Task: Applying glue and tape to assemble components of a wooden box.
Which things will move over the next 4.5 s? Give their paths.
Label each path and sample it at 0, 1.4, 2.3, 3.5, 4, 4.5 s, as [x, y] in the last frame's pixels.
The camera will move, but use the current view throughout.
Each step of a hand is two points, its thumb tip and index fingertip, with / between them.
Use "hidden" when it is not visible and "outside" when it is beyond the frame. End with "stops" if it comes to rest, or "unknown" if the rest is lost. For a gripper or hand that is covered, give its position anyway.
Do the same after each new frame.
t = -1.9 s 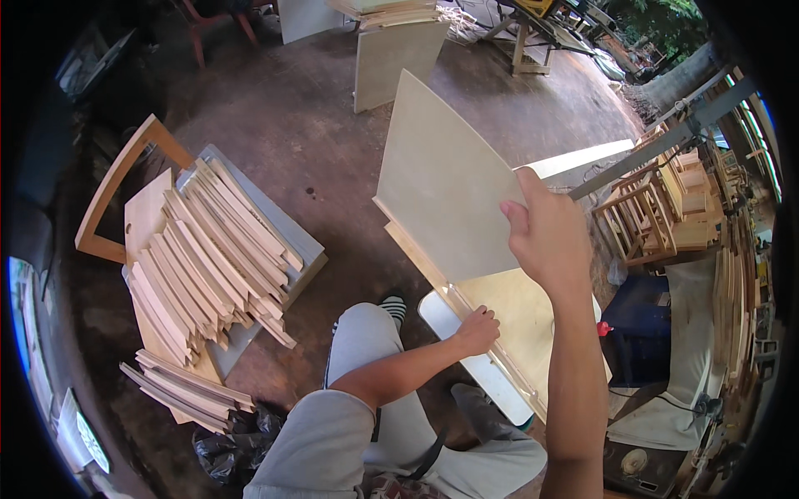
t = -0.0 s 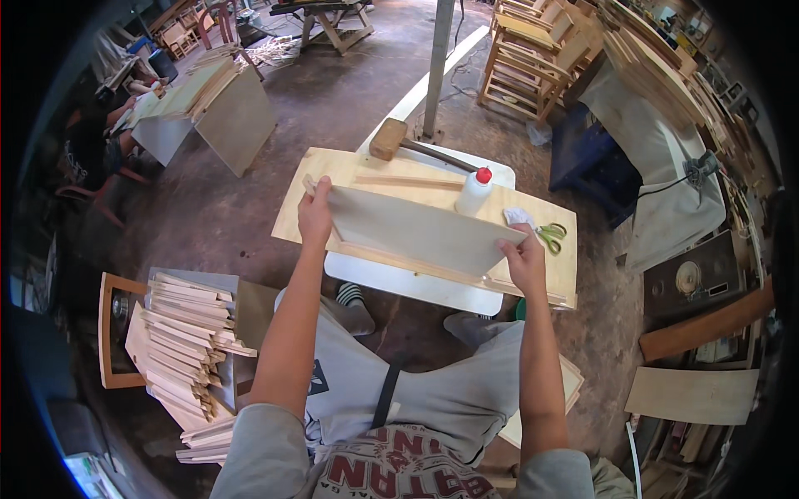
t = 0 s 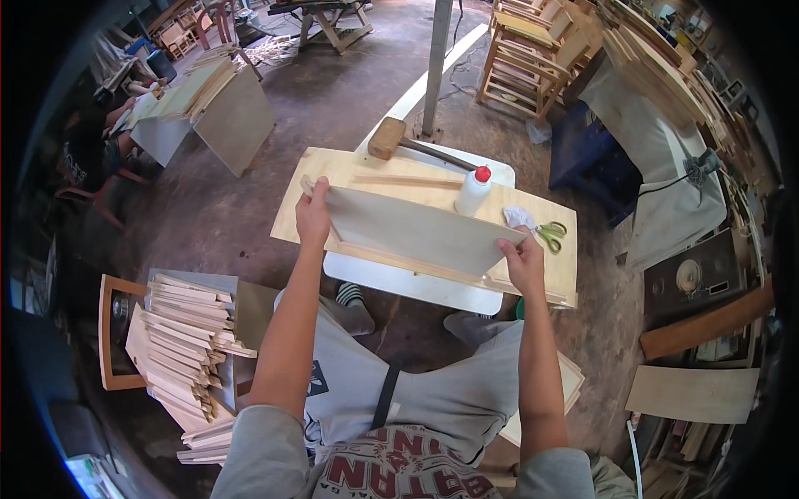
plywood panel with wooden frame edges: [418, 235] [412, 236] [413, 227] [612, 264] [623, 282] [618, 275]
left hand: [324, 178]/[327, 189] [328, 181]/[324, 179] [339, 166]/[336, 166] [642, 230]/[643, 215] [651, 254]/[652, 239] [644, 248]/[646, 234]
right hand: [499, 244]/[505, 241] [464, 212]/[487, 158] [470, 231]/[483, 228] [578, 289]/[589, 281] [576, 294]/[584, 290] [545, 327]/[542, 327]

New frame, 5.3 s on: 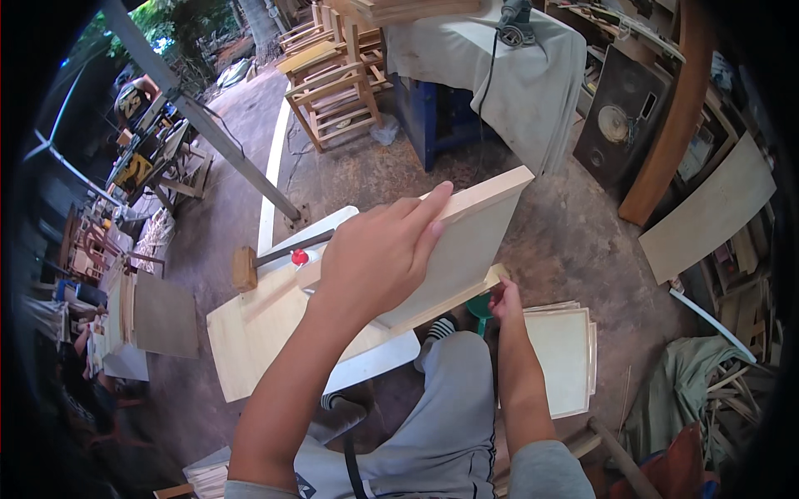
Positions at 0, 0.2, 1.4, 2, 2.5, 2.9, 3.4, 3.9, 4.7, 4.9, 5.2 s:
plywood panel with wooden frame edges: [456, 256] [467, 239] [419, 258] [244, 340] [264, 330] [277, 313] [292, 303] [289, 303] [283, 304] [273, 312] [268, 315]
roll of clear tape: [497, 277] [495, 277] [531, 254] [428, 274] [429, 280] [483, 252] [487, 240] [503, 256] [490, 258] stops
grooved wooden strip: [268, 303] [268, 303] [268, 303] [268, 303] [268, 303] [268, 303] [268, 303] [268, 303] [268, 303] [268, 303] [287, 279]
left hand: [434, 225]/[442, 189] [434, 227]/[444, 188] [369, 247]/[394, 208] [199, 334]/[204, 309] [225, 323]/[231, 298] [224, 319]/[231, 293] [223, 310]/[230, 286] [221, 316]/[227, 291] [217, 320]/[227, 297] [226, 335]/[232, 311] [240, 347]/[239, 322]
right hand: [500, 274]/[496, 282] [501, 272]/[501, 277] [550, 243]/[545, 245] [446, 263]/[443, 268] [441, 268]/[441, 269] [499, 242]/[493, 238] [493, 231]/[507, 222] [507, 244]/[504, 243] [497, 253]/[503, 253] [461, 230]/[464, 224] [349, 246]/[344, 244]

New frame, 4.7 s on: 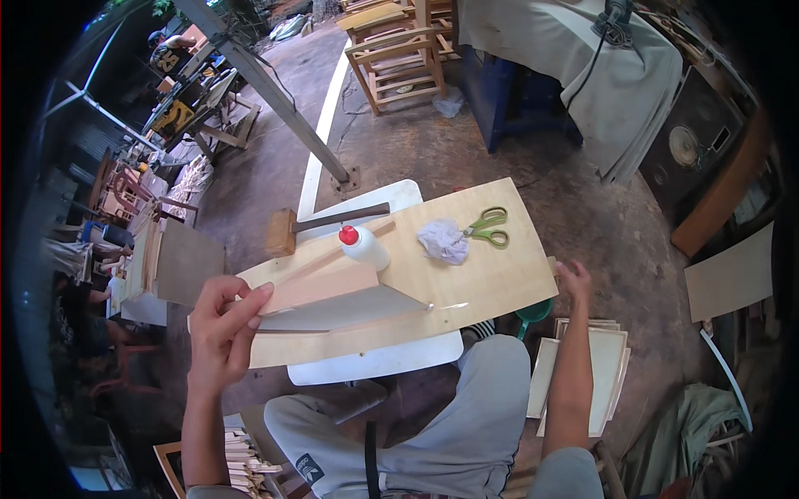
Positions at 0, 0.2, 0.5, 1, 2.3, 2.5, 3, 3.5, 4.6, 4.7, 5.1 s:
plywood panel with wooden frame edges: [335, 306] [321, 315] [315, 320] [294, 317] [312, 343] [306, 345] [307, 336] [321, 316] [325, 309] stops
grooved wooden strip: [322, 259] [322, 259] [312, 235] [305, 201] [534, 400] [522, 423] outside outside [501, 313] [501, 312] [496, 308]
left hand: [249, 316]/[264, 292] [258, 336]/[269, 309] [276, 355]/[277, 325] [268, 333]/[272, 303] [265, 304]/[269, 277] [263, 303]/[269, 276] [265, 297]/[271, 272] [263, 284]/[270, 263] stops
right hand: [556, 261]/[560, 262] [530, 233]/[534, 227] [405, 228]/[400, 225] [432, 194]/[428, 190] [552, 396]/[566, 365] [542, 400]/[563, 363] [603, 381]/[608, 332] [537, 278]/[525, 261] [476, 300]/[466, 295] stops

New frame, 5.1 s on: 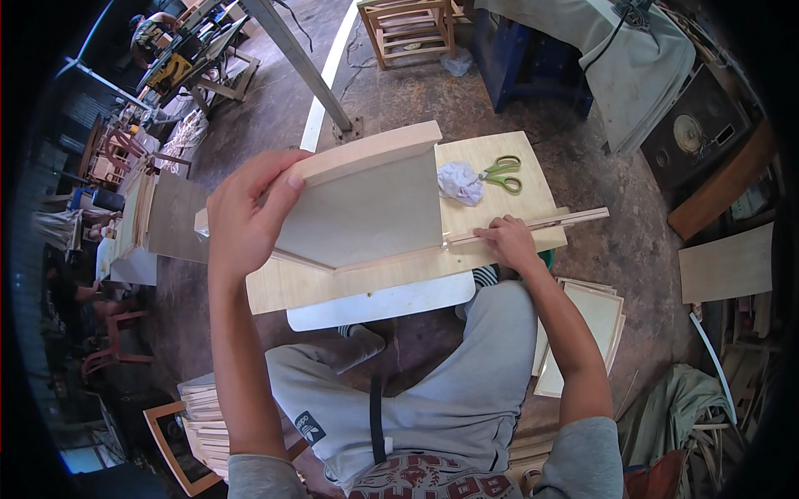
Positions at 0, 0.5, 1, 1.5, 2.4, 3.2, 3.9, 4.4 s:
right hand: [488, 241]/[478, 234] [489, 242]/[477, 234] [491, 244]/[477, 235] [490, 244]/[477, 235] [491, 246]/[476, 234] [541, 219]/[551, 206] [568, 213]/[567, 217] [572, 204]/[570, 210]

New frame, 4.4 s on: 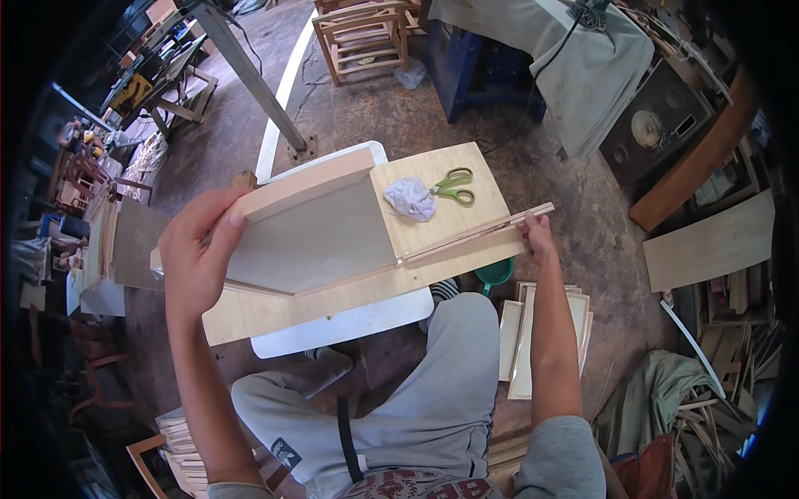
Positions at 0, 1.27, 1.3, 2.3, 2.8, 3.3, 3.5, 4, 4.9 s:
plywood panel with wooden frame edges: [308, 235] [313, 230] [315, 227] [322, 217] [322, 234] [309, 243] [315, 241] [285, 248] [275, 257]
roll of clear tape: [519, 222] [525, 223] [527, 223] [533, 229] hidden hidden hidden hidden [525, 240]
grooved wooden strip: [479, 233] [480, 239] [482, 239] [488, 230] [488, 230] [488, 230] [488, 230] [488, 230] [468, 253]
left hand: [241, 212]/[245, 197] [242, 214]/[246, 200] [241, 215]/[244, 201] [242, 218]/[239, 190] [231, 221]/[228, 200] [219, 237]/[211, 207] [216, 235]/[211, 203] [187, 247]/[187, 214] [187, 260]/[183, 227]
right hand: [530, 210]/[529, 216] [529, 221]/[534, 225] [531, 222]/[539, 226] [546, 243]/[542, 245] [516, 239]/[517, 228] [514, 235]/[505, 230] [516, 234]/[513, 228] [512, 238]/[501, 233] [531, 240]/[525, 236]

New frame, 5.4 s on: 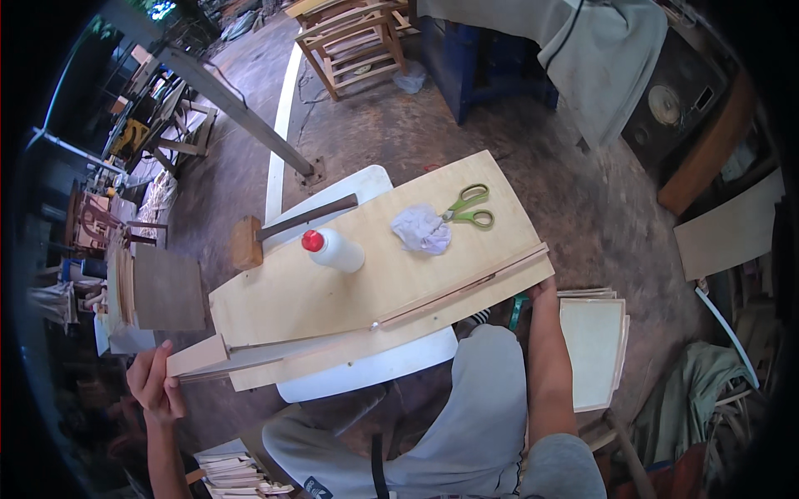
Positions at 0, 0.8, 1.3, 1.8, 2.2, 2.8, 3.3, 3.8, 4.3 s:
plywood panel with wooden frame edges: [256, 354] [206, 385] [208, 406] [219, 397] [228, 396] [233, 387] stops
white glue bottle with red cap: [335, 249] [335, 249] [329, 219] hidden [531, 359] [437, 321] [648, 265] [420, 301] [378, 300]
left hand: [170, 372]/[163, 341] [165, 393]/[161, 363] [148, 366]/[159, 348] [144, 351]/[157, 332] [151, 351]/[166, 334] [161, 342]/[169, 326] [159, 344]/[168, 330] [159, 346]/[169, 334] [164, 343]/[170, 326]
right hand: [540, 254]/[529, 250] [505, 215]/[505, 200] [325, 227]/[336, 196] unknown

